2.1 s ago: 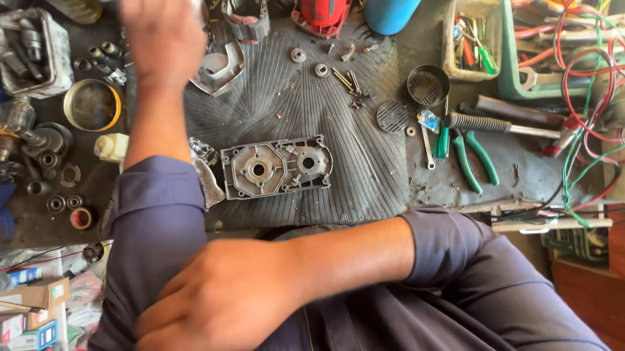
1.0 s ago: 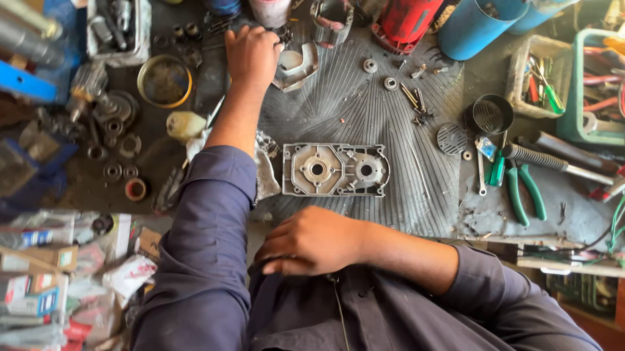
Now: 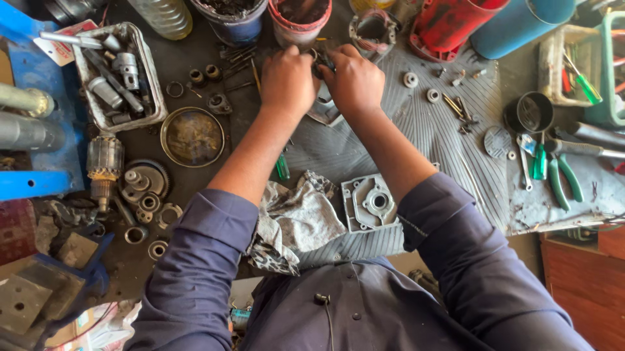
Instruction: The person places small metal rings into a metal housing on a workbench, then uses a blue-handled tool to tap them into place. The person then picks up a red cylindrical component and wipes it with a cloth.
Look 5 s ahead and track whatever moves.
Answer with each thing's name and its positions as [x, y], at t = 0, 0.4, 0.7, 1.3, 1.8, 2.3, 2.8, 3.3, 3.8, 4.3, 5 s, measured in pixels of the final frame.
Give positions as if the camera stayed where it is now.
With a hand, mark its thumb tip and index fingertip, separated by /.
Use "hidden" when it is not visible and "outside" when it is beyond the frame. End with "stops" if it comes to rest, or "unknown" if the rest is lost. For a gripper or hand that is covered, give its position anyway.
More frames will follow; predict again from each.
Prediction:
small dark screw: hidden hidden hidden hidden hidden hidden hidden [394, 173] [385, 192] stops
left hand: [315, 68]/[310, 64] [309, 72]/[309, 78] [301, 70]/[304, 75] [309, 84]/[306, 75] [307, 79]/[308, 82] [312, 72]/[311, 75] [296, 79]/[304, 76] [342, 199]/[346, 195] [348, 202]/[347, 194] [354, 206]/[349, 200] [356, 207]/[355, 199]
right hand: [313, 61]/[321, 45] [320, 67]/[325, 59] [324, 75]/[326, 63] [325, 78]/[324, 73] [320, 79]/[319, 71] [323, 74]/[318, 70] [318, 69]/[318, 64] [406, 181]/[394, 172] [401, 199]/[388, 191] [390, 202]/[385, 190] [388, 197]/[387, 187]

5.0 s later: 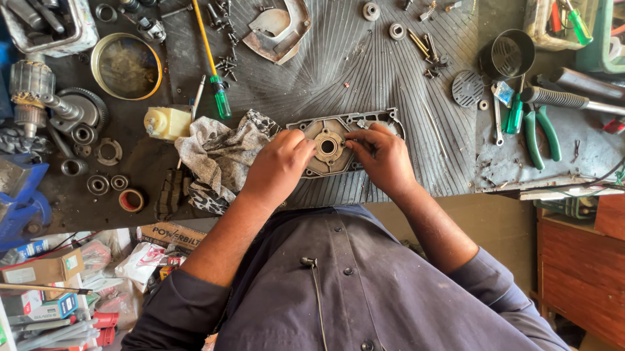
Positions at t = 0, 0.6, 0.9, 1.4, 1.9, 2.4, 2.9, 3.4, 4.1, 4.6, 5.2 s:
left hand: [313, 155]/[311, 147] [322, 158]/[307, 145] [316, 154]/[310, 147] [319, 152]/[306, 149] [317, 156]/[313, 140] [314, 155]/[315, 143] [316, 156]/[311, 137] [305, 150]/[299, 139] [294, 115]/[304, 102] [302, 111]/[308, 108] [320, 133]/[324, 124]
right hand: [348, 147]/[348, 137] [347, 150]/[348, 139] [341, 149]/[351, 146] [338, 148]/[348, 141] [344, 151]/[344, 140] [339, 156]/[345, 140] [338, 153]/[344, 140] [336, 147]/[349, 144] stops

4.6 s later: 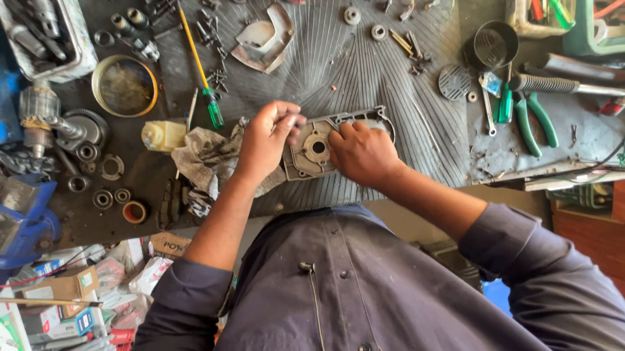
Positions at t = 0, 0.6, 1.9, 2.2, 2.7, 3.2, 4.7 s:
left hand: [293, 116]/[299, 113] [311, 136]/[314, 127] [324, 141]/[310, 125] [316, 141]/[321, 129] [325, 146]/[322, 124] [328, 143]/[319, 125] [325, 139]/[312, 128]
right hand: [328, 151]/[342, 144] [326, 153]/[345, 145] [365, 160]/[356, 146] [352, 168]/[350, 158] [344, 176]/[339, 163] [333, 171]/[331, 163] [319, 169]/[331, 159]

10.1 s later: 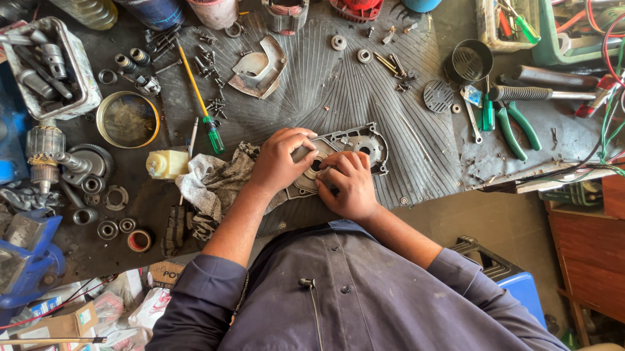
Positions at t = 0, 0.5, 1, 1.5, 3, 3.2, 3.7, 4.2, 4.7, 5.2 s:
left hand: [314, 153]/[308, 148] [317, 153]/[308, 148] [313, 154]/[308, 148] [314, 154]/[309, 149] [317, 157]/[311, 152] [318, 157]/[312, 152] [315, 155]/[316, 148] [308, 168]/[294, 158] [305, 172]/[301, 165] [305, 174]/[304, 165]
right hand: [317, 183]/[326, 180] [317, 184]/[323, 177] [318, 186]/[320, 177] [318, 186]/[319, 176] [328, 190]/[332, 185] [327, 189]/[330, 189] [322, 185]/[328, 186] [331, 164]/[333, 150] [327, 165]/[333, 158] [324, 165]/[333, 159]

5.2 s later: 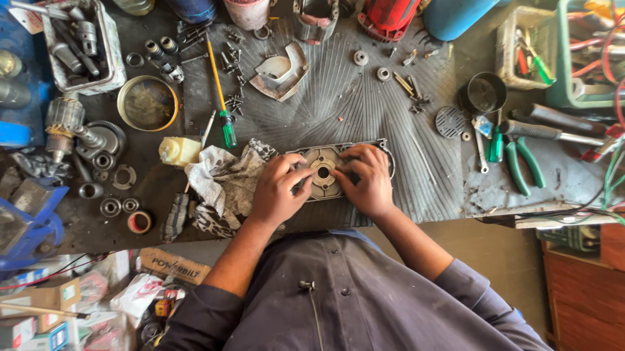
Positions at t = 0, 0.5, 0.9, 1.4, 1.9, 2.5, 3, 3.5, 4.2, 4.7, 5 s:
right hand: [332, 174]/[341, 169] [330, 174]/[345, 167] [329, 175]/[345, 169] [332, 179]/[341, 168] [329, 178]/[343, 166] [336, 177]/[340, 169] [335, 175]/[343, 170] [332, 176]/[342, 165] [343, 180]/[338, 172] [341, 175]/[342, 168] [329, 169]/[346, 170]

